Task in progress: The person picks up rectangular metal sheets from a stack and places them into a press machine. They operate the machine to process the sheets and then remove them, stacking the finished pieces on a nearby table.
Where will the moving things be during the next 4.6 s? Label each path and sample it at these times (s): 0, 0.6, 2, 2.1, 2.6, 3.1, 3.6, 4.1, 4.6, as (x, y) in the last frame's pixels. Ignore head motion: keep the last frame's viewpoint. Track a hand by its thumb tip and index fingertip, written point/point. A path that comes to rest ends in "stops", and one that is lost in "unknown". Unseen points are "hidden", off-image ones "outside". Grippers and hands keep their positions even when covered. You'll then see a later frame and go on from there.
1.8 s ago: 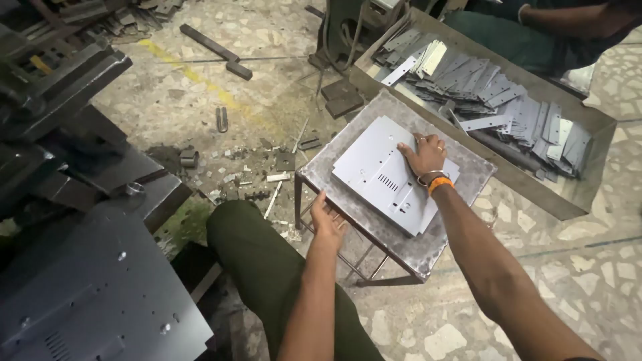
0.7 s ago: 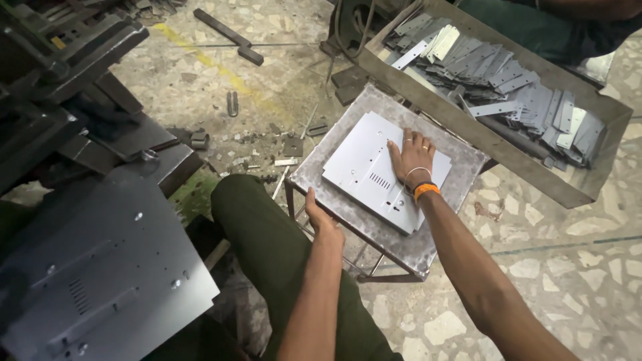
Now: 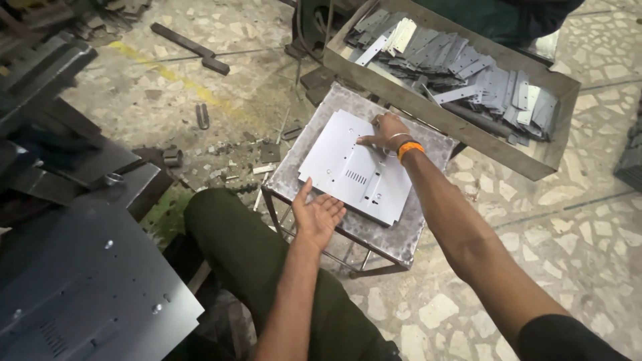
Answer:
stack of notched metal sheets: (358, 168) (359, 167) (204, 289) stops
bunch of notched metal sheets: (88, 296) (88, 296) (81, 343) (79, 341) (53, 350) outside outside outside outside
left hand: (308, 181)/(334, 192) (318, 183)/(344, 193) outside outside outside outside outside outside outside
right hand: (358, 145)/(375, 128) (359, 144)/(373, 122) (93, 285)/(101, 253) (101, 277)/(111, 263) (115, 278)/(126, 263) (111, 282)/(104, 261) outside outside outside

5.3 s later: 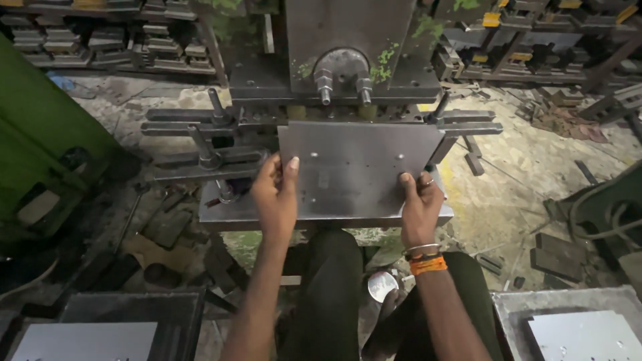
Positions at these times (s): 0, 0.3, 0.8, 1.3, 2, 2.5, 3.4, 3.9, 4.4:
bunch of notched metal sheets: (356, 170) (364, 203) (466, 315) outside outside (561, 330) stops
perforated metal sheet: (85, 343) (85, 343) (85, 343) (85, 343) (85, 343) (85, 343) (85, 343) (85, 343) outside
left hand: (293, 162)/(289, 153) (305, 187)/(305, 181) (422, 273)/(417, 268) outside outside outside (138, 320)/(154, 314) (6, 337)/outside outside
right hand: (404, 175)/(414, 192) (423, 203)/(427, 211) (533, 300)/(525, 305) outside outside (607, 351)/(640, 346) (181, 324)/(187, 319) outside outside

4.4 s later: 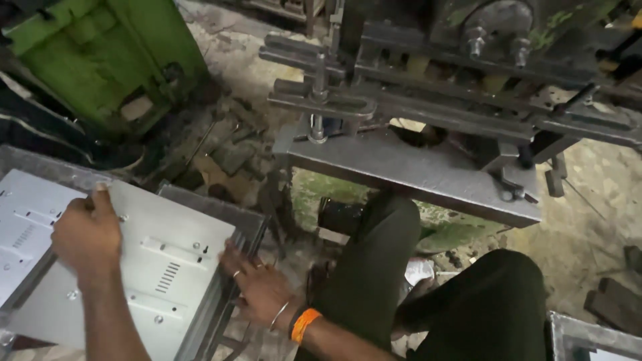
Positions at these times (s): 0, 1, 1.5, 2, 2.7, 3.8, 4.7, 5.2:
perforated metal sheet: (128, 279) (450, 198) (470, 161) (462, 159) (461, 162) (463, 246) (470, 165) (462, 165)
left hand: (103, 188)/(96, 209) (365, 202)/(378, 194) (425, 151)/(424, 152) (417, 147)/(416, 150) (419, 151)/(417, 152) (380, 267)/(413, 258) (418, 149)/(427, 153) (419, 156)/(417, 151)
right hand: (245, 306)/(218, 257) (502, 217)/(493, 204) (519, 170)/(509, 170) (513, 168)/(503, 168) (514, 170)/(503, 168) (454, 234)/(445, 167) (526, 171)/(514, 170) (519, 169)/(508, 167)

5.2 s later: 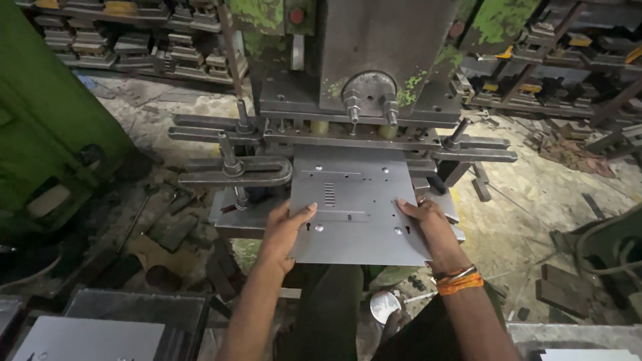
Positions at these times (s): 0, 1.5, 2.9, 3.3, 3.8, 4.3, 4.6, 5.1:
perforated metal sheet: (357, 206) (354, 237) (302, 281) stops
left hand: (314, 207)/(315, 200) (308, 236)/(309, 230) (37, 339)/outside (62, 337)/(1, 350) (79, 335)/(11, 347) (66, 314)/(13, 302) (137, 320)/(110, 291) (146, 322)/(127, 314)
right hand: (401, 201)/(395, 200) (398, 230)/(393, 222) outside outside outside outside outside outside

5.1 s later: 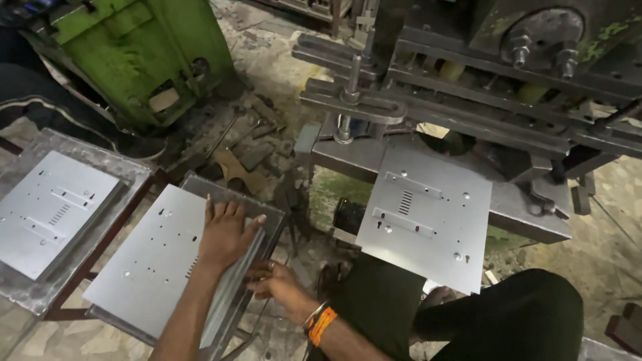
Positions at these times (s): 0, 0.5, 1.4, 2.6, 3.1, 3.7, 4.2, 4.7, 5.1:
perforated metal sheet: (173, 264) (173, 264) (168, 273) (405, 230) (465, 163) (461, 160) (465, 166) (467, 256) (473, 235)
left hand: (260, 219)/(243, 208) (256, 221)/(241, 212) (168, 202)/(148, 207) (329, 209)/(342, 207) (427, 147)/(423, 134) (424, 141)/(423, 133) (429, 142)/(425, 138) (383, 180)/(429, 208) (427, 234)/(437, 218)
right hand: (254, 286)/(251, 270) (258, 281)/(254, 268) (261, 291)/(241, 249) (464, 224)/(452, 224) (525, 170)/(524, 181) (523, 161)/(512, 163) (525, 162)/(519, 164) (472, 199)/(466, 159) (495, 229)/(524, 157)

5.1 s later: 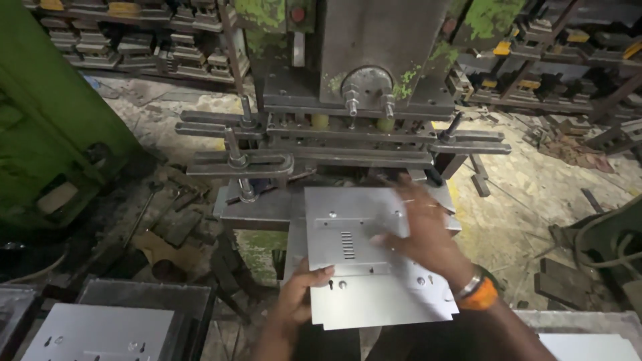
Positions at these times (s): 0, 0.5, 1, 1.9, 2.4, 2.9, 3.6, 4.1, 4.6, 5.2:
perforated metal sheet: (373, 257) (365, 196) (358, 194) (352, 231) (339, 247) stops
perforated metal sheet: (100, 335) (100, 335) (100, 335) (100, 335) (100, 335) outside outside (287, 282) (355, 190) (354, 189)
left hand: (329, 269)/(338, 251) (321, 193)/(329, 194) (314, 190)/(319, 187) (228, 229)/(238, 225) (158, 254)/(171, 250) (55, 315)/(13, 330) (57, 302)/(40, 323) (179, 247)/(215, 240) (321, 193)/(320, 188) (321, 189)/(321, 188)
right hand: (382, 249)/(383, 183) (412, 195)/(403, 187) (406, 191)/(397, 187) (397, 226)/(388, 215) (284, 279)/(279, 274) outside/(145, 344) outside (357, 260)/(354, 265) (410, 190)/(406, 190) (404, 188)/(402, 186)

